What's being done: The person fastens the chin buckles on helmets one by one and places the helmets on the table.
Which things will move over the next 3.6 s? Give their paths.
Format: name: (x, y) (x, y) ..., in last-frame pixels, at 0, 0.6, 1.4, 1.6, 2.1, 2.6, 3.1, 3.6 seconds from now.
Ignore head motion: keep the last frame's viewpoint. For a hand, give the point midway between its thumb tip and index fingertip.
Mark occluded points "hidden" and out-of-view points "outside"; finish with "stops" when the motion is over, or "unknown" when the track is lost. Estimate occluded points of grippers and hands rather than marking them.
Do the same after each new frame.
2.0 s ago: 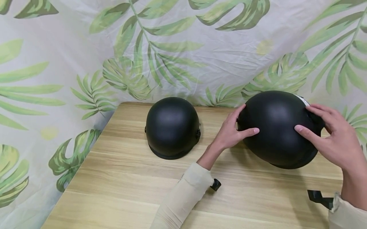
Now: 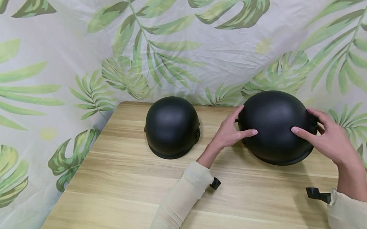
black helmet: (277, 127) (276, 129) (274, 131) (274, 131) (272, 132) (270, 133) stops
right hand: (293, 117) (289, 117) (285, 119) (286, 119) (285, 120) (285, 122) (284, 123) (288, 125)

